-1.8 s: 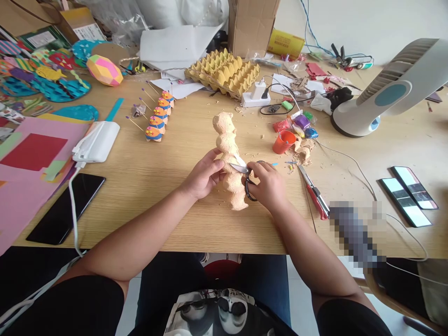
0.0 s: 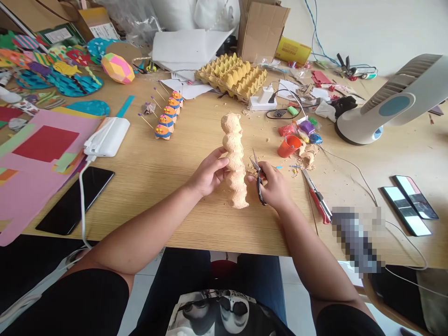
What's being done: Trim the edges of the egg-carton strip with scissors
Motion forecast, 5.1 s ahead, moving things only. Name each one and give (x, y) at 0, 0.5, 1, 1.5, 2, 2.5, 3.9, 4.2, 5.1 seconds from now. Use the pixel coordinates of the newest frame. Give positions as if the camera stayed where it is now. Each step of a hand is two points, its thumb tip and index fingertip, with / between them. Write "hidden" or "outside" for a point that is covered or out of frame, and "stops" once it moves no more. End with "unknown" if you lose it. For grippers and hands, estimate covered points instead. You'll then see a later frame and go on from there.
peach egg-carton strip: (235, 161) (233, 161) (236, 165) (235, 165) (233, 165) (235, 163) (248, 176) (245, 177) (229, 172)
black-handled scissors: (259, 175) (253, 176) (253, 175) (252, 174) (254, 172) (264, 170) (272, 161) (269, 162) (251, 172)
left hand: (230, 158)/(232, 150) (228, 156)/(232, 149) (229, 156)/(236, 152) (228, 156)/(236, 152) (227, 154)/(235, 152) (230, 159)/(232, 152) (236, 155)/(236, 150) (246, 162)/(244, 150) (227, 146)/(231, 158)
right hand: (248, 175)/(253, 171) (245, 177)/(249, 175) (248, 176)/(250, 169) (248, 173)/(252, 170) (245, 172)/(254, 172) (252, 170)/(259, 166) (259, 159)/(260, 153) (256, 158)/(257, 154) (241, 169)/(243, 168)

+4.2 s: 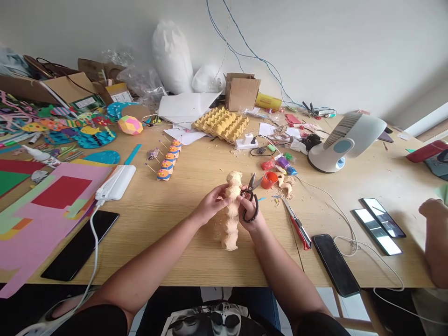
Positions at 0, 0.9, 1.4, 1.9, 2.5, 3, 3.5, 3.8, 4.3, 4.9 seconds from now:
peach egg-carton strip: (232, 211) (218, 207) (218, 206) (218, 206) (216, 208) (215, 208) (214, 208) (213, 208) (210, 211) (216, 217)
black-handled scissors: (250, 197) (237, 206) (235, 207) (236, 208) (237, 208) (238, 209) (237, 208) (238, 208) (252, 212) (262, 197)
left hand: (231, 199)/(231, 186) (216, 185)/(220, 194) (215, 186)/(219, 191) (216, 186)/(217, 188) (215, 187)/(215, 191) (215, 187)/(215, 191) (214, 187)/(215, 192) (214, 186)/(216, 193) (213, 190)/(219, 198) (217, 188)/(224, 193)
right hand: (239, 196)/(241, 190) (228, 204)/(231, 201) (224, 206)/(228, 207) (225, 208)/(228, 208) (225, 208)/(230, 211) (224, 209)/(233, 213) (225, 209)/(233, 211) (227, 207)/(231, 209) (240, 213)/(247, 215) (253, 208)/(262, 202)

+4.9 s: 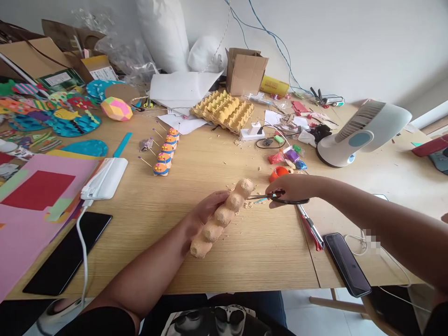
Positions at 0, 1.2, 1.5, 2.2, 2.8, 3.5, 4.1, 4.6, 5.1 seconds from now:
peach egg-carton strip: (223, 217) (224, 220) (224, 221) (225, 224) (225, 220) (231, 215) (232, 216) (231, 212) (230, 212)
black-handled scissors: (275, 197) (277, 198) (277, 197) (279, 202) (283, 202) (261, 189) (258, 191) (254, 191) (252, 197)
left hand: (223, 185)/(231, 191) (234, 196)/(233, 205) (234, 197)/(232, 207) (236, 201)/(232, 211) (234, 196)/(231, 206) (233, 192)/(239, 196) (234, 194)/(238, 196) (231, 192)/(234, 197) (229, 190)/(235, 192)
right hand: (266, 210)/(274, 202) (270, 212)/(278, 205) (273, 213)/(277, 203) (274, 214)/(281, 206) (277, 214)/(288, 205) (244, 190)/(254, 185) (245, 191)/(251, 187) (243, 192)/(250, 189) (240, 196)/(242, 191)

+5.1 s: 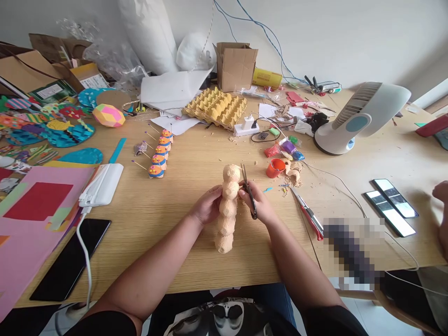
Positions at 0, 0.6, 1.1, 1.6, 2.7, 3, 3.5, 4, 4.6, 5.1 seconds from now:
peach egg-carton strip: (227, 208) (230, 208) (233, 210) (233, 211) (232, 212) (231, 215) (229, 214) (222, 210) (215, 211) (217, 212)
left hand: (224, 186)/(231, 188) (225, 187)/(231, 191) (227, 190)/(230, 192) (227, 191)/(230, 194) (227, 191)/(229, 194) (229, 193)/(229, 196) (228, 192)/(228, 196) (223, 184)/(226, 192) (219, 186)/(219, 195) (221, 187)/(222, 195)
right hand: (236, 192)/(239, 187) (234, 192)/(238, 196) (233, 193)/(240, 199) (235, 193)/(244, 200) (236, 190)/(243, 197) (236, 191)/(245, 199) (237, 188)/(248, 199) (234, 189)/(242, 197) (238, 187)/(239, 192) (239, 191)/(240, 183)

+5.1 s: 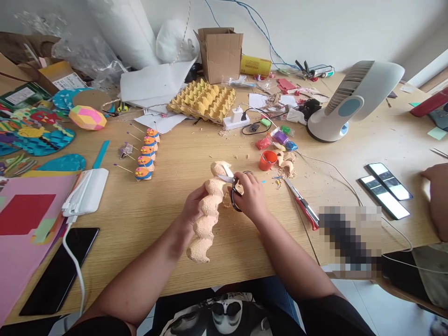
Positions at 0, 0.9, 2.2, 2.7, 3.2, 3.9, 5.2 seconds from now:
peach egg-carton strip: (209, 210) (210, 208) (199, 200) (199, 199) (200, 198) (215, 197) (216, 196)
black-handled scissors: (234, 186) (235, 181) (219, 201) (218, 200) (225, 190) (232, 190) (233, 188)
left hand: (211, 184)/(213, 192) (211, 182)/(215, 194) (198, 172)/(204, 179) unknown
right hand: (231, 186)/(231, 178) (229, 181)/(234, 181) (219, 208)/(214, 195) (217, 206)/(213, 194) (222, 198)/(219, 187) (221, 194)/(225, 186) (222, 193)/(226, 185)

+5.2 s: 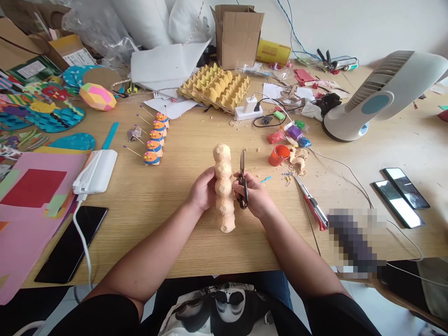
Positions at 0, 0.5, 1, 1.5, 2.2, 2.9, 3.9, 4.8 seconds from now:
peach egg-carton strip: (224, 188) (224, 188) (224, 188) (222, 187) (220, 185) (218, 186) (219, 185) (216, 184)
right hand: (231, 185)/(235, 177) (232, 185)/(236, 177) (232, 187)/(236, 176) (230, 188)/(235, 176) (226, 195)/(229, 183) (227, 191)/(232, 180) (226, 193)/(231, 182) (229, 191)/(234, 182)

